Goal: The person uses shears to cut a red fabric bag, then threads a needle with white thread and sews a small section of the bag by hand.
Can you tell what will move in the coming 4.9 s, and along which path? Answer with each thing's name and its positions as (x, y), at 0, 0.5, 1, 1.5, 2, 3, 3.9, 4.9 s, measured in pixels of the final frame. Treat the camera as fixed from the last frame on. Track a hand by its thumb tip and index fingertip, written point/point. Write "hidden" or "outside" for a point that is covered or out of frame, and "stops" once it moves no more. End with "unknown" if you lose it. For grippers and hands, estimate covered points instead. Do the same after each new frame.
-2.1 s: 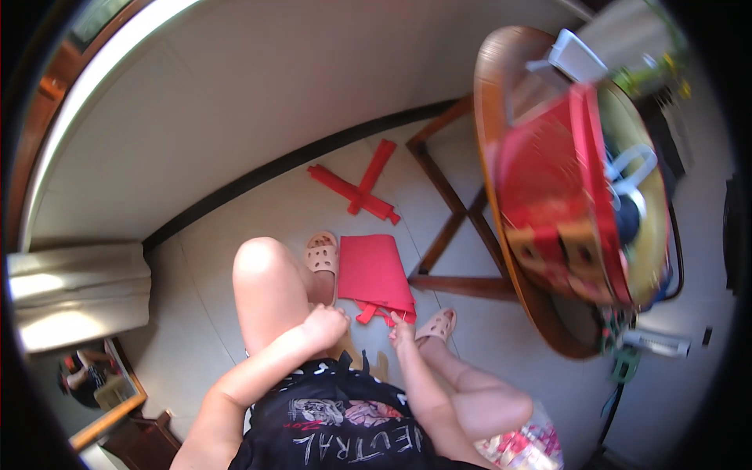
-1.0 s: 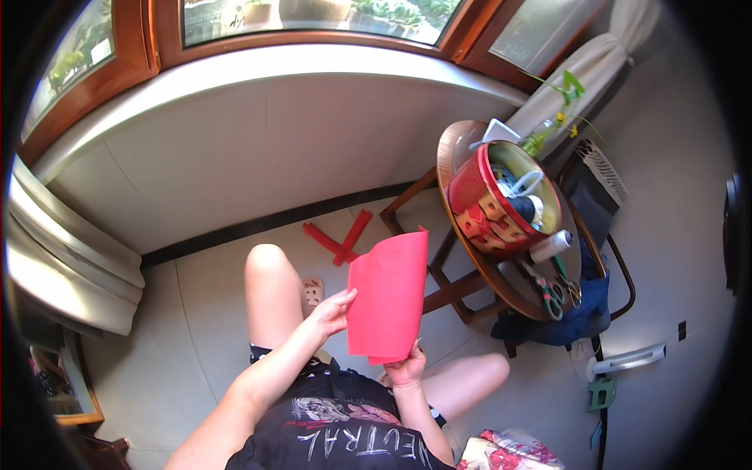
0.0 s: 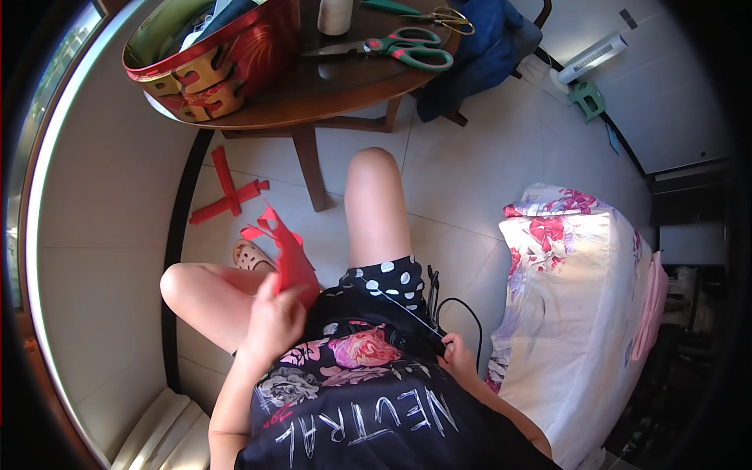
red fabric bag: (291, 263) (262, 261) (266, 257) (299, 233) (302, 247) (289, 262) (276, 268) (294, 277)
needle with white thread: (414, 315) (421, 306) (402, 305) hidden hidden hidden hidden (333, 265)
left hand: (298, 304)/(302, 287) (255, 283)/(256, 271) (251, 233)/(226, 217) (265, 222)/(268, 215) (236, 239)/(219, 232) (245, 258)/(229, 268) (216, 265)/(199, 283) (301, 236)/(293, 231)
right hand: (433, 354)/(444, 341) (450, 325)/(458, 326) (422, 333)/(434, 324) (368, 222)/(355, 221) (367, 201)/(369, 201) (355, 195)/(366, 197) (344, 202)/(335, 197) (309, 222)/(306, 215)

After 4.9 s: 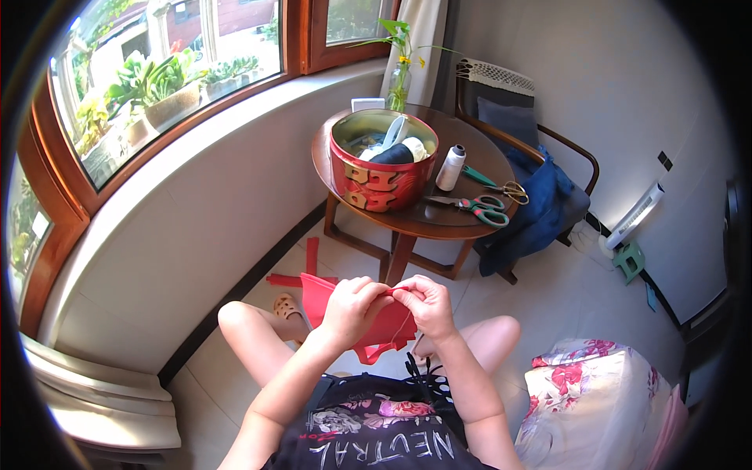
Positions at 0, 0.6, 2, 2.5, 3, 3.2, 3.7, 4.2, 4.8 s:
red fabric bag: (370, 323) (350, 336) (336, 297) (321, 284) (331, 268) (358, 262) (333, 331) (374, 346) (374, 345)
black thimble: hidden hidden hidden hidden (398, 156) (398, 241) (386, 316) (379, 316) (387, 322)
left hand: (387, 299)/(384, 292) (358, 298)/(356, 293) (357, 273)/(357, 274) (361, 278)/(361, 276) (354, 268)/(358, 269) (362, 271)/(364, 273) (383, 335)/(380, 328) (378, 336)/(380, 328) (388, 341)/(389, 333)
right hand: (396, 291)/(395, 287) (390, 311)/(384, 305) (406, 163)/(397, 149) (347, 170)/(344, 166) (398, 170)/(393, 155) (399, 255)/(394, 241) (379, 320)/(385, 322) (389, 321)/(394, 300) (412, 330)/(392, 295)

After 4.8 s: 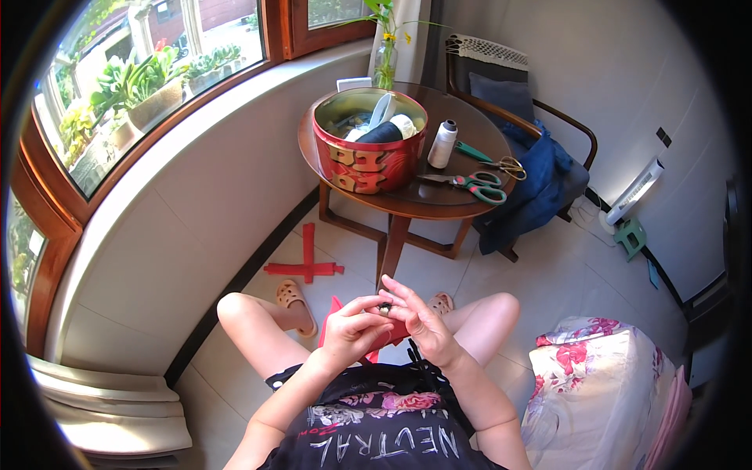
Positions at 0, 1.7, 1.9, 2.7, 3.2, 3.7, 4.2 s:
red fabric bag: (374, 334) (381, 333) (373, 343) (367, 332) (368, 327) (363, 327) (328, 328)
black thimble: (385, 309) (426, 290) (407, 296) (403, 305) hidden hidden hidden
needle with white thread: hidden (407, 311) (392, 317) (396, 326) (394, 318) (390, 314) (394, 322)
left hand: (388, 328)/(388, 320) (393, 327)/(392, 319) (386, 323)/(384, 314) (379, 317)/(377, 311) (377, 308)/(375, 303) (376, 308)/(371, 304) (382, 319)/(382, 310)
right hand: (411, 318)/(389, 281) (415, 309)/(406, 299) (388, 321)/(390, 311) (396, 319)/(400, 321) (402, 321)/(399, 316) (399, 323)/(394, 312) (402, 324)/(401, 321)

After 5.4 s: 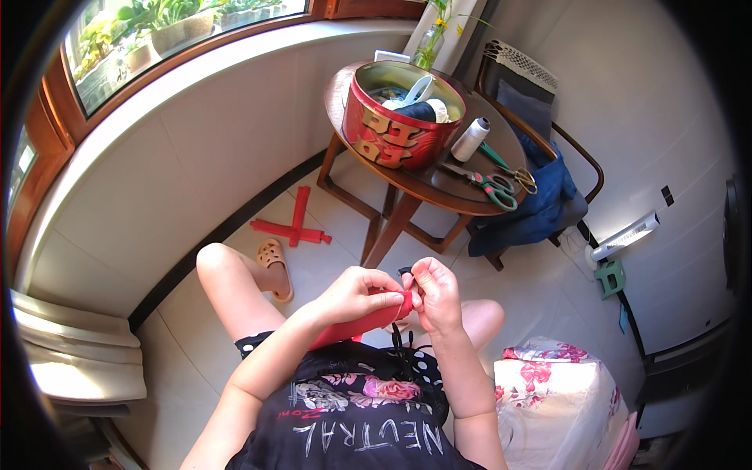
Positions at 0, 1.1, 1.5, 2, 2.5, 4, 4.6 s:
red fabric bag: (362, 322) (362, 321) (364, 317) (365, 312) (363, 315) (365, 311) (372, 308)
black thimble: (405, 271) (406, 270) (403, 274) (483, 264) (541, 254) hidden hidden
needle with white thread: (398, 310) (396, 307) (397, 304) (430, 279) (473, 277) (402, 301) (403, 296)
left hand: (400, 298)/(398, 297) (397, 294)/(394, 292) (396, 294)/(391, 291) (394, 308)/(392, 302) (388, 299)/(388, 293) (389, 290)/(382, 287) (393, 291)/(389, 286)
right hand: (420, 263)/(414, 272) (407, 271)/(407, 275) (407, 274)/(407, 276) (463, 245)/(466, 243) (554, 252)/(549, 250) (410, 310)/(410, 299) (408, 307)/(408, 298)

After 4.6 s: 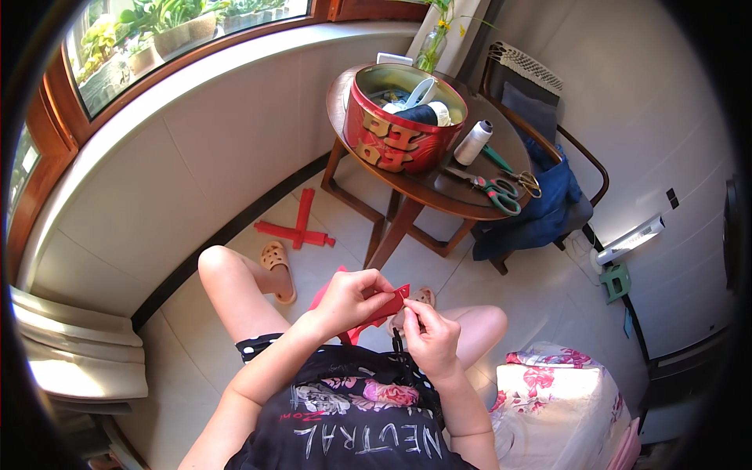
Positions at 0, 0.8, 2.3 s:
left hand: (393, 296)/(389, 290) (391, 298)/(390, 294) (385, 277)/(384, 271)
right hand: (408, 312)/(409, 303) (425, 304)/(422, 305) (396, 383)/(375, 360)

